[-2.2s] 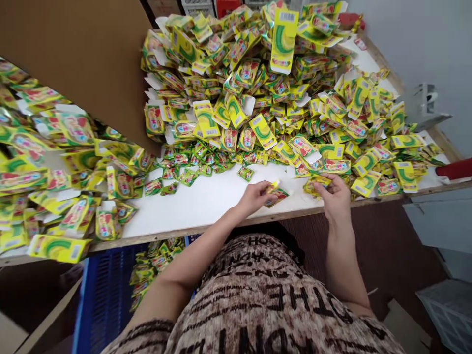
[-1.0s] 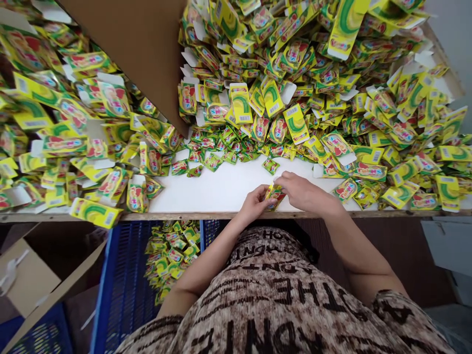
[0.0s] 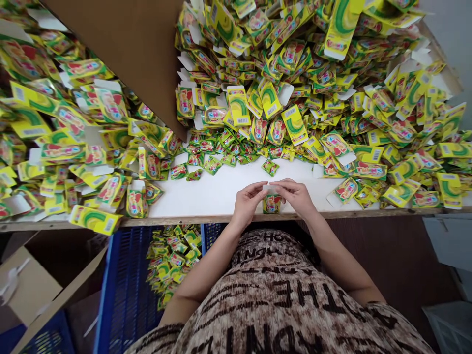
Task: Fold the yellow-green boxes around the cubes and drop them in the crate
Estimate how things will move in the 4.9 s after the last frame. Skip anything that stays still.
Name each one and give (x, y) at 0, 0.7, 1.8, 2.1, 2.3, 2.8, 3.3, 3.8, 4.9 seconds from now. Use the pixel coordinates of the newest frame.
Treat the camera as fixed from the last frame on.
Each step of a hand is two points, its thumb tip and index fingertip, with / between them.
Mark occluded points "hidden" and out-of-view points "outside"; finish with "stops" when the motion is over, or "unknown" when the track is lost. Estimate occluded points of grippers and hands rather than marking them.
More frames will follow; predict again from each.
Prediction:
yellow-green box: (271, 201) (271, 199) (211, 251) hidden hidden hidden hidden hidden hidden
yellow-green box: (295, 125) (295, 125) (295, 125) (295, 125) (295, 125) (295, 125) (295, 125) (295, 125) (261, 177)
bunch of small wrapped cubes: hidden hidden (289, 149) (278, 156) (267, 180) (272, 181) (273, 189) (284, 184) (283, 175)
left hand: (268, 192)/(268, 184) (271, 196)/(269, 186) (218, 239)/(223, 231) (185, 256)/(177, 258) (212, 230)/(215, 228) (268, 184)/(266, 180) (277, 184)/(279, 183) (287, 192)/(284, 171) (273, 180)/(269, 169)
right hand: (275, 189)/(270, 185) (274, 196)/(274, 187) (295, 153)/(290, 144) (285, 159)/(277, 156) (277, 175)/(271, 173) (272, 181)/(275, 177) (271, 186)/(273, 186) (282, 189)/(282, 180) (280, 174)/(278, 172)

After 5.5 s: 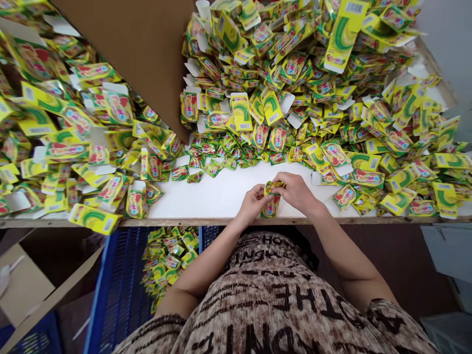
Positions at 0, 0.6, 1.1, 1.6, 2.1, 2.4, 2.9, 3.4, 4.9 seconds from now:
yellow-green box: (271, 204) (269, 203) (271, 204) (270, 205) (271, 205) (270, 205) (269, 203) (271, 206) (170, 257)
left hand: (276, 196)/(272, 191) (268, 194)/(271, 193) (269, 192)/(268, 188) (272, 196)/(270, 194) (272, 198)/(273, 192) (272, 194)/(272, 192) (272, 194)/(272, 190) (270, 196)/(271, 191) (186, 256)/(178, 248)
right hand: (276, 189)/(270, 186) (279, 192)/(277, 188) (274, 190)/(271, 188) (274, 194)/(274, 192) (274, 198)/(274, 193) (274, 194)/(275, 192) (270, 192)/(275, 192) (271, 198)/(276, 195) (277, 172)/(278, 162)

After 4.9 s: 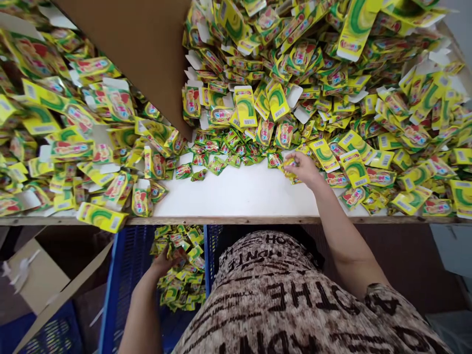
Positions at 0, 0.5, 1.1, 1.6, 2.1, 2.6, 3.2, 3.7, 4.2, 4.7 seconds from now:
yellow-green box: (284, 133) (284, 133) (284, 133) (288, 129) (289, 190) (281, 204) (279, 206) stops
bunch of small wrapped cubes: (290, 167) (281, 180) (272, 191) (284, 214) (296, 171) (284, 189) (279, 193) hidden hidden hidden
left hand: (191, 254)/(184, 246) (245, 212)/(247, 206) (257, 183)/(256, 181) (290, 138)/(285, 121) (285, 187)/(280, 187) (282, 199)/(277, 198) (284, 203)/(281, 196) (277, 197)/(284, 194) (276, 192)/(276, 187) (279, 203)/(279, 197)
right hand: (281, 169)/(282, 159) (277, 188)/(272, 170) (273, 194)/(267, 187) (291, 218)/(281, 215) (295, 174)/(297, 170) (286, 191)/(288, 194) (283, 190)/(284, 193) (289, 194)/(286, 190) (283, 193)/(281, 188) (283, 201)/(284, 194)

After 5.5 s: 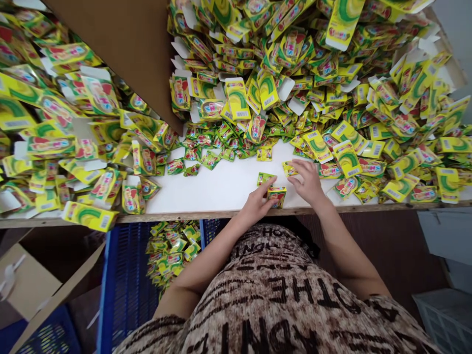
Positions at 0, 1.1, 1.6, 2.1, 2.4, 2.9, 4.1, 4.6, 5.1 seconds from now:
yellow-green box: (256, 128) (256, 128) (256, 128) (256, 128) (256, 128) (250, 126) (262, 196) stops
bunch of small wrapped cubes: (291, 169) (272, 178) (275, 183) (274, 181) (273, 180) (280, 191) hidden hidden hidden
left hand: (277, 201)/(277, 181) (238, 196)/(240, 193) (272, 185)/(271, 181) (273, 192)/(272, 187) (275, 183)/(265, 188) (262, 132)/(256, 126) (270, 199)/(269, 193) (264, 192)/(267, 183) (263, 184)/(262, 178)
right hand: (287, 178)/(284, 169) (266, 189)/(267, 196) (273, 197)/(276, 203) (271, 195)/(274, 199) (274, 186)/(277, 181) (279, 192)/(279, 189) (267, 192)/(264, 196) (269, 190)/(269, 189) (265, 184)/(266, 182)

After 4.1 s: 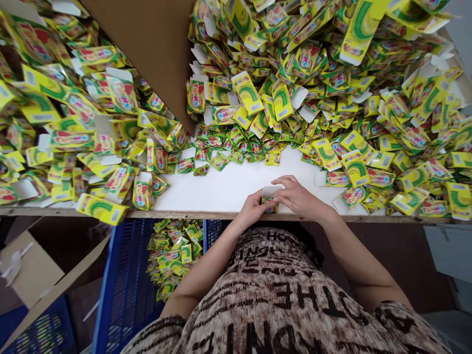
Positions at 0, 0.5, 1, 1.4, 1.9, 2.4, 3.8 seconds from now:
yellow-green box: (270, 200) (272, 203) (271, 200) (272, 202) (272, 202) (248, 211) hidden
bunch of small wrapped cubes: hidden hidden hidden hidden (259, 150) (275, 152) (281, 178)
left hand: (278, 203)/(276, 197) (272, 195)/(275, 187) (272, 187)/(271, 182) (275, 196)/(274, 191) (277, 199)/(282, 192) (252, 208)/(253, 197) (273, 172)/(274, 174)
right hand: (275, 196)/(272, 199) (277, 194)/(277, 193) (274, 188)/(274, 186) (276, 193)/(274, 189) (257, 157)/(254, 150) (284, 152)/(278, 151) (281, 177)/(282, 171)

